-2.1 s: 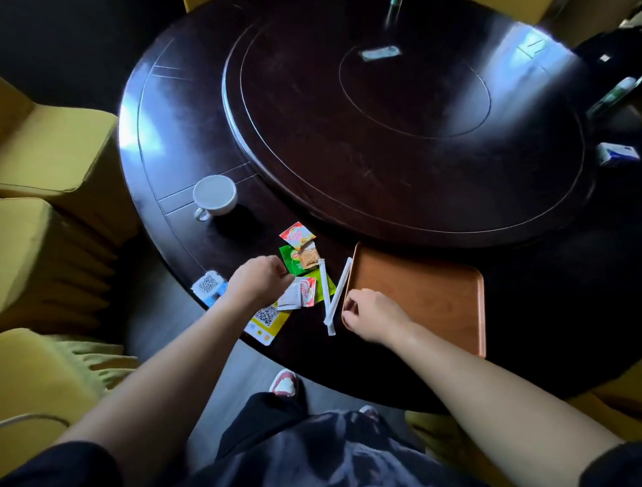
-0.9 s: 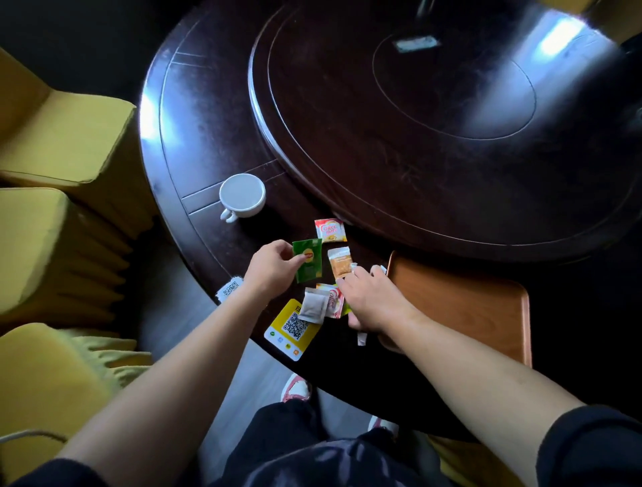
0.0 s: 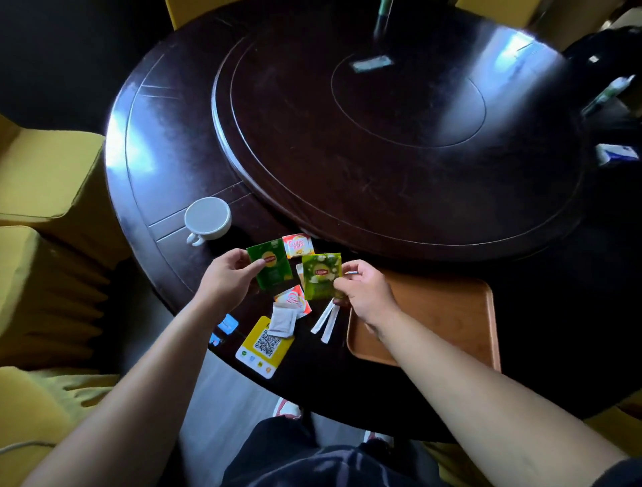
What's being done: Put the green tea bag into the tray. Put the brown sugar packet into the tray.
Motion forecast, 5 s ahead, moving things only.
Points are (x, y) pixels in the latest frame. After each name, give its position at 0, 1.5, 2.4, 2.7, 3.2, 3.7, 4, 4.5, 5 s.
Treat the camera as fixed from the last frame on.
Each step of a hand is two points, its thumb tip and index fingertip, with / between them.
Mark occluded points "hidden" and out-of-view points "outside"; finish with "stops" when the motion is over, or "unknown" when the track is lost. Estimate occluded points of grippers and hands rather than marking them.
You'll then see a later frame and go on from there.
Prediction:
dark green tea bag: (270, 263) (371, 282) stops
light green tea bag: (322, 275) (404, 288) stops
brown sugar packet: (283, 320) (283, 320) (283, 320) (285, 320) (288, 318) (260, 308) (286, 300) (373, 309) (376, 314)
brown sugar packet: (301, 272) (301, 272) (301, 272) (301, 272) (310, 272) (306, 273) (344, 286) (407, 323) (400, 321)
left hand: (264, 261)/(258, 267) (375, 298)/(386, 279) (370, 295)/(370, 276) (306, 307)/(292, 291) (292, 329)/(278, 318) (256, 314)/(257, 319) (280, 304)/(283, 307) (367, 308)/(366, 310) (369, 314)/(366, 300)
right hand: (334, 285)/(336, 275) (408, 305)/(402, 283) (402, 303)/(401, 284) (372, 287)/(369, 273) (304, 277)/(321, 266) (306, 274)/(313, 281) (347, 287)/(346, 287) (413, 320)/(415, 325) (406, 323)/(415, 315)

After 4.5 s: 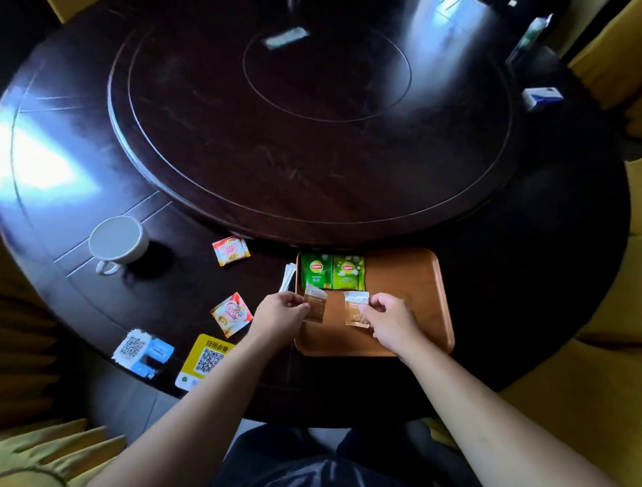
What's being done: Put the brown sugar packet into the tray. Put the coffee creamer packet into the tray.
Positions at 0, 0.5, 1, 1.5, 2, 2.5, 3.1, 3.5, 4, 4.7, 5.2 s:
red coffee creamer packet: (231, 314) (231, 314) (231, 314) (231, 314) (238, 307) (239, 311) (192, 322) (178, 325) (174, 327) (314, 321) (320, 336)
red coffee creamer packet: (231, 250) (231, 250) (231, 250) (231, 250) (231, 250) (231, 250) (230, 249) (232, 249) (236, 275) (365, 318) (354, 336)
left hand: (307, 305)/(307, 307) (311, 309)/(306, 295) (320, 333)/(331, 310) (324, 322)/(331, 303) (249, 313)/(236, 296) (244, 318)/(225, 301) (199, 325)/(182, 320) (180, 325)/(167, 325) (166, 330)/(173, 328) (309, 323)/(310, 319) (318, 339)/(311, 313)
right hand: (359, 305)/(364, 309) (353, 309)/(362, 299) (351, 322)/(344, 300) (351, 321)/(344, 300) (303, 289)/(304, 283) (237, 256)/(262, 252) (221, 255)/(251, 249) (218, 257)/(250, 250) (235, 275)/(237, 281) (367, 322)/(370, 313) (357, 345)/(367, 327)

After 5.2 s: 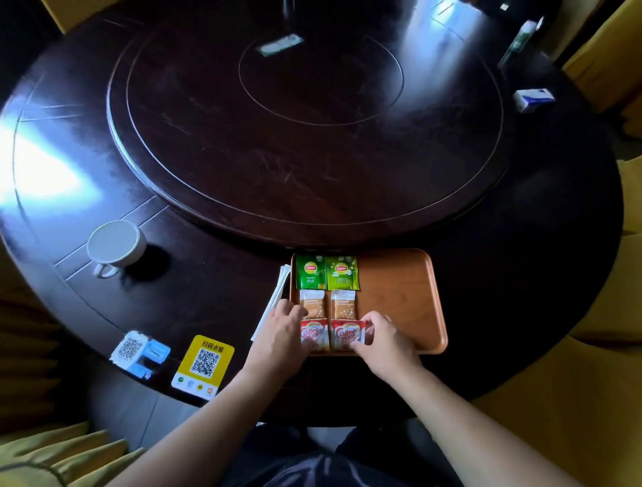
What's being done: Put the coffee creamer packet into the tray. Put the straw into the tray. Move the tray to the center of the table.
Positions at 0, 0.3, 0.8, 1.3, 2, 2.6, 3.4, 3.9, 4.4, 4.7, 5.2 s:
paper-wrapped straw: (271, 302) (271, 302) (271, 302) (252, 297) (195, 315) (245, 301) (389, 301) (388, 301) (350, 175) stops
paper-wrapped straw: (278, 297) (278, 297) (278, 297) (278, 297) (256, 319) (288, 281) (414, 305) (411, 304) (369, 176) stops
brown rectangular tray: (367, 302) (367, 302) (367, 302) (367, 302) (367, 302) (367, 302) (367, 302) (367, 302) (367, 302) (366, 303) (360, 314)
left hand: (312, 339)/(305, 313) (318, 344)/(319, 328) (294, 330)/(291, 321) (270, 306)/(261, 312) (214, 335)/(209, 340) (247, 315)/(246, 317) (392, 306)/(391, 310) (392, 303)/(391, 303) (294, 288)/(283, 283) (297, 309)/(297, 299) (285, 326)/(286, 315)
right hand: (350, 344)/(360, 326) (345, 344)/(343, 322) (337, 335)/(339, 324) (288, 311)/(289, 299) (271, 299)/(269, 303) (293, 283)/(290, 280) (413, 300)/(416, 296) (415, 296)/(419, 293) (439, 296)/(449, 290) (434, 309)/(439, 298) (435, 320)/(434, 310)

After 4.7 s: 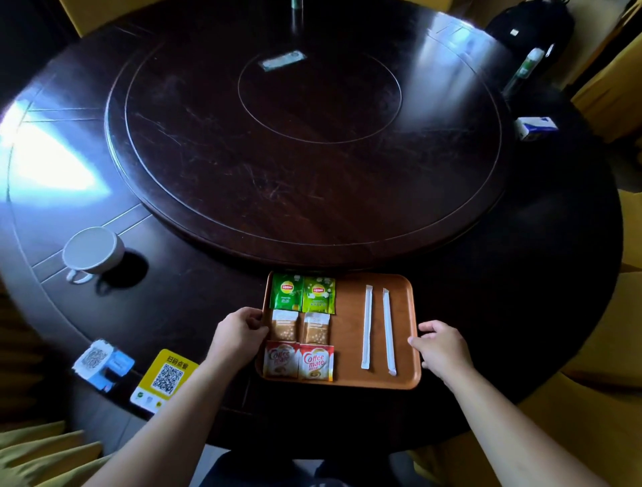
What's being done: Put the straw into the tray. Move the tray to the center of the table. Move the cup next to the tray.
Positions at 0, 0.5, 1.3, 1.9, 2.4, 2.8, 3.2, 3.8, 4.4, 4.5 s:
brown rectangular tray: (339, 329) (330, 341) (291, 263) (306, 191) stops
left hand: (267, 331)/(268, 319) (252, 347)/(252, 337) (201, 270)/(203, 256) (231, 195)/(234, 184) (245, 191)/(247, 183) (249, 194)/(247, 187) (221, 212)/(217, 211) (76, 268)/(51, 267) (78, 271)/(70, 275) (79, 263)/(71, 268)
right hand: (410, 340)/(417, 329) (410, 353)/(408, 342) (380, 274)/(379, 264) (381, 205)/(379, 198) (377, 203)/(374, 194) (373, 204)/(377, 196) (335, 205)/(341, 201) (203, 244)/(205, 231) (209, 243)/(198, 230) (211, 243)/(198, 230)

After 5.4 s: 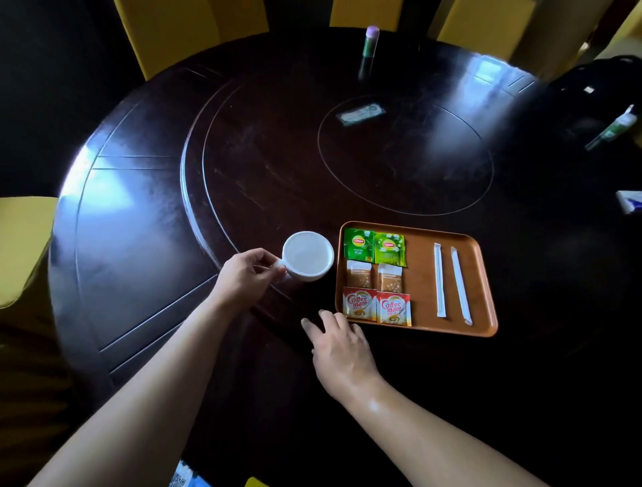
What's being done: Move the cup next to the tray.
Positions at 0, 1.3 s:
left hand: (285, 269)/(281, 266) (286, 252)/(292, 247)

